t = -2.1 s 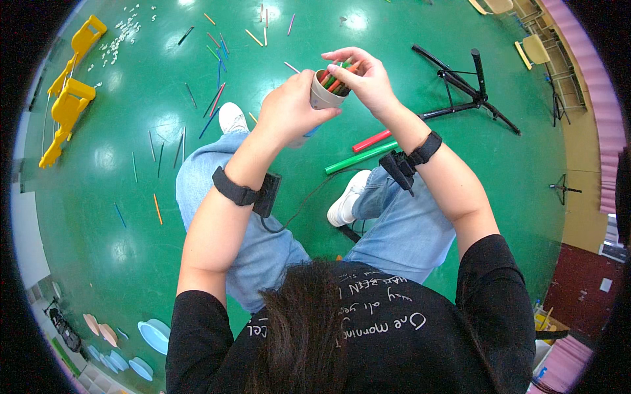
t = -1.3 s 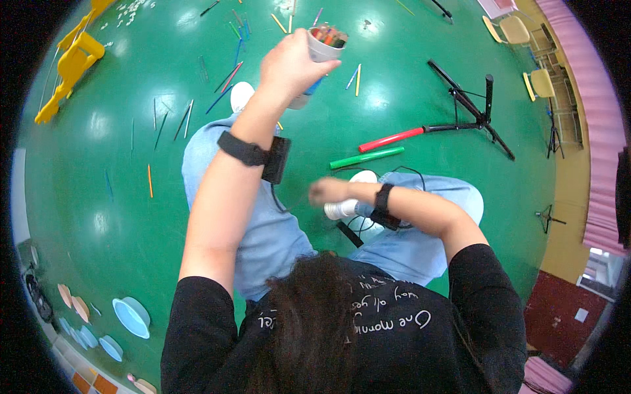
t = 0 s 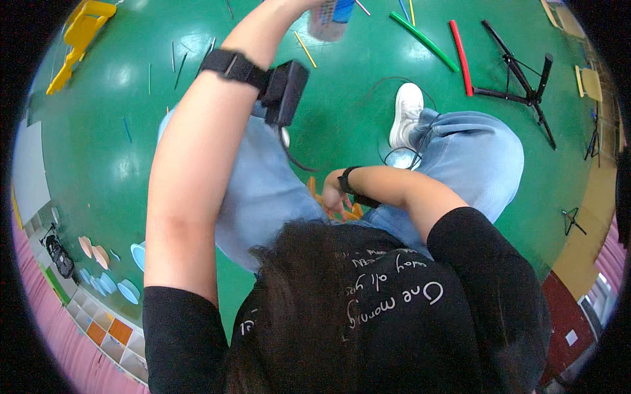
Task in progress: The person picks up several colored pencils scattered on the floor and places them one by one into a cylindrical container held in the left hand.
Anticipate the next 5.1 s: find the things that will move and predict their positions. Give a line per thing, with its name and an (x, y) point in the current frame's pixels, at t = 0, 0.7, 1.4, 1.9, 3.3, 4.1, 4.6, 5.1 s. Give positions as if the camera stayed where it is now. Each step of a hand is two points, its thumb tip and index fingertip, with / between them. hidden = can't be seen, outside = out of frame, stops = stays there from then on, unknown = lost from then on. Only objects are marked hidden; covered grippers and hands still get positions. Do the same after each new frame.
cylindrical pencil container: (330, 18) outside outside outside outside outside outside outside
small wooden stool: (333, 205) (361, 172) (339, 123) stops
yellow pencil: (411, 12) (411, 12) (411, 12) (411, 12) outside outside outside (298, 48)
blue pencil: (403, 10) (403, 10) (403, 10) (403, 10) outside hidden hidden hidden
pink pencil: (362, 7) (362, 7) (362, 7) (362, 7) (362, 7) outside (283, 1) (296, 49)
right hand: (342, 218)/(329, 217) (349, 181)/(352, 187) (330, 57)/(325, 61) outside (378, 3)/(382, 4) outside (294, 7)/(299, 7) (306, 60)/(311, 58)

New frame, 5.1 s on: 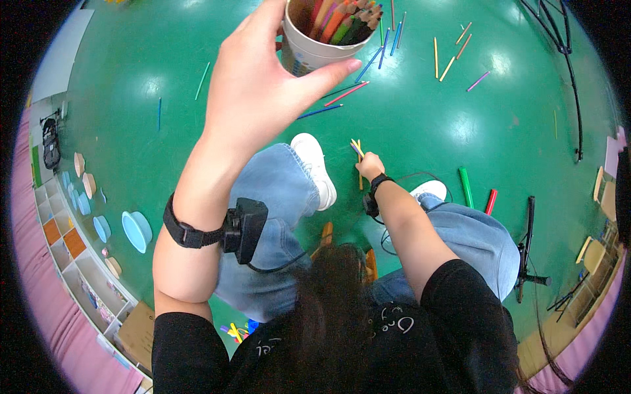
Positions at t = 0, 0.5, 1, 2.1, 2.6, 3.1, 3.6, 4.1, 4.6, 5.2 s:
cylindrical pencil container: (323, 35) (383, 35) (449, 117) (426, 132) (422, 133) (418, 131) (392, 116) (453, 108) (551, 136) (534, 111)
yellow pencil: (357, 149) (407, 77) hidden (545, 160) (523, 152) (455, 172) hidden hidden hidden hidden
blue pencil: hidden hidden (587, 262) (559, 209) (535, 214) (473, 220) hidden hidden hidden hidden
pink pencil: (355, 150) (390, 153) (606, 208) (528, 130) (502, 132) (464, 140) hidden hidden hidden hidden
golden orange pencil: (360, 165) (400, 102) (605, 235) (561, 205) (496, 237) (474, 215) hidden hidden hidden hidden
dark blue pencil: (320, 111) (320, 111) (320, 111) (320, 111) (320, 111) (320, 111) (320, 111) (320, 111) (334, 109) (345, 94)
red pencil: (347, 94) (347, 94) (347, 94) (347, 94) (347, 94) (347, 94) (347, 94) (347, 94) (347, 94) (360, 87)
left hand: (358, 59)/outside (392, 69)/(370, 10) (440, 152)/(437, 92) (428, 160)/(419, 104) (425, 160)/(414, 104) (424, 159)/(408, 103) (427, 130)/(395, 56) (446, 104)/(435, 52) (324, 105)/(325, 102) (341, 103)/(336, 95)
right hand: (357, 165)/(363, 163) (393, 78)/(392, 81) unknown

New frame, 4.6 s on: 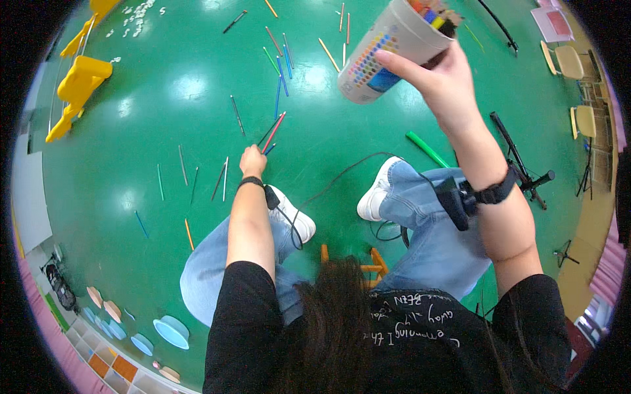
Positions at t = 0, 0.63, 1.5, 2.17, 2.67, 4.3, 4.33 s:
cylindrical pencil container: (396, 49) (362, 46) (372, 45) (324, 102) (288, 142) (321, 108) (330, 102)
dark blue pencil: (266, 153) (268, 137) (263, 123) (190, 109) (204, 140) hidden hidden
red pencil: (274, 131) (274, 124) (261, 122) (109, 53) (174, 107) hidden hidden
black pencil: (268, 131) (268, 131) (266, 137) (203, 113) hidden hidden hidden
left hand: (259, 154)/(258, 151) (271, 144)/(264, 140) (268, 129)/(266, 135) (152, 8)/(184, 67) outside/(226, 57) (200, 189)/(194, 186) (211, 190)/(203, 185)
right hand: (383, 57)/(399, 24) (350, 45)/(365, 20) (351, 44)/(367, 1) (309, 122)/(321, 51) (280, 170)/(281, 105) (329, 122)/(330, 69) (335, 114)/(337, 64)

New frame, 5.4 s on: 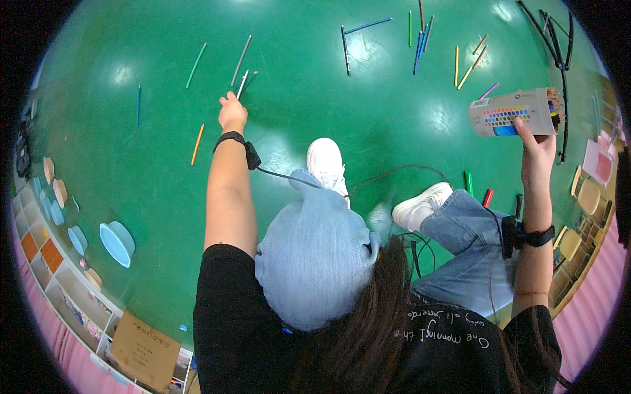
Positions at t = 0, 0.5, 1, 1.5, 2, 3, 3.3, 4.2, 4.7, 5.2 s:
cylindrical pencil container: (515, 113) (519, 101) (547, 160) (498, 201) (497, 191) (560, 183) (595, 196) (605, 181) (553, 39) outside
small wooden stool: (375, 272) (375, 272) (375, 272) (375, 272) (375, 272) (375, 272) (375, 272) (385, 262) (403, 257) (400, 229)
silver-gray pencil: (242, 86) (259, 65) hidden hidden hidden hidden hidden hidden hidden hidden
dark green pencil: (249, 81) (252, 62) hidden hidden hidden hidden hidden hidden hidden hidden
left hand: (239, 104)/(234, 100) (269, 80)/(265, 82) unknown
right hand: (519, 119)/(529, 104) (523, 119)/(536, 95) (536, 182)/(564, 110) (489, 216)/(514, 148) (489, 205)/(512, 133) (557, 194)/(579, 152) (596, 207)/(609, 176) unknown

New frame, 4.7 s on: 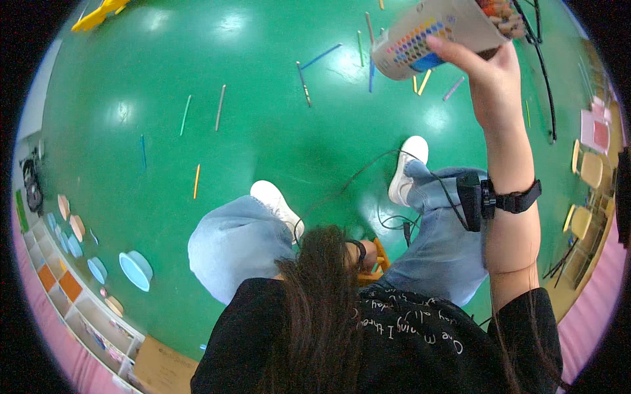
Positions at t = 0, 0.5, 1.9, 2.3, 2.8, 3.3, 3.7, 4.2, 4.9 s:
cylindrical pencil container: (442, 34) outside (323, 40) (286, 46) (280, 47) (293, 37) (296, 30) (322, 32) (314, 34)
small wooden stool: (375, 264) (368, 237) hidden hidden hidden hidden hidden hidden (343, 232)
orange pencil: (196, 181) (196, 181) (161, 157) (149, 152) (156, 153) (170, 152) (169, 125) (183, 105) (229, 97)
blue pencil: (143, 153) (143, 153) (143, 153) (143, 153) (165, 145) (170, 144) (178, 120) (191, 102) (226, 94)
mint green pencil: (185, 114) (185, 114) (185, 114) (185, 114) (185, 114) (185, 114) (185, 114) (191, 104) (228, 99)
left hand: (368, 276)/(361, 274) (370, 216)/(365, 216) (178, 165)/(176, 165) (160, 160)/(160, 157) (168, 161)/(167, 160) (185, 165)/(180, 159) (186, 137)/(184, 135) (202, 119)/(193, 116) (237, 109)/(232, 108)
right hand: (436, 47)/(445, 12) (414, 10)/outside (322, 43)/outside (278, 49)/outside (270, 52)/outside (286, 35)/outside (294, 25)/outside (322, 25)/outside (319, 27)/outside

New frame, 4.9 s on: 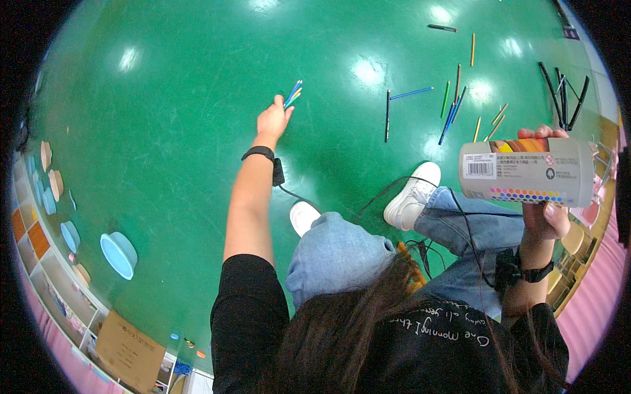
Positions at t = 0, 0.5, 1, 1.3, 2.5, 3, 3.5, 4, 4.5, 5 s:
cylindrical pencil container: (525, 172) (520, 160) (520, 144) (536, 181) (531, 174) (530, 178) (573, 189) (546, 148) (471, 60) (461, 51)
orange pencil: (294, 97) (262, 85) hidden hidden hidden hidden hidden hidden hidden hidden
blue pencil: (293, 92) (259, 81) hidden hidden hidden hidden hidden hidden hidden hidden
mint green pencil: (293, 98) (263, 91) hidden hidden hidden hidden hidden hidden hidden hidden
gray pencil: (290, 98) (323, 85) hidden hidden hidden hidden hidden hidden hidden hidden
left hand: (286, 107)/(279, 103) (265, 93)/(261, 96) unknown
right hand: (552, 207)/(550, 124) (530, 198)/(533, 112) (517, 176)/(524, 76) (531, 211)/(555, 106) (522, 206)/(547, 124) (521, 214)/(549, 123) (557, 221)/(583, 105) (609, 147)/(605, 121) (479, 138)/(479, 141) (470, 147)/(472, 147)

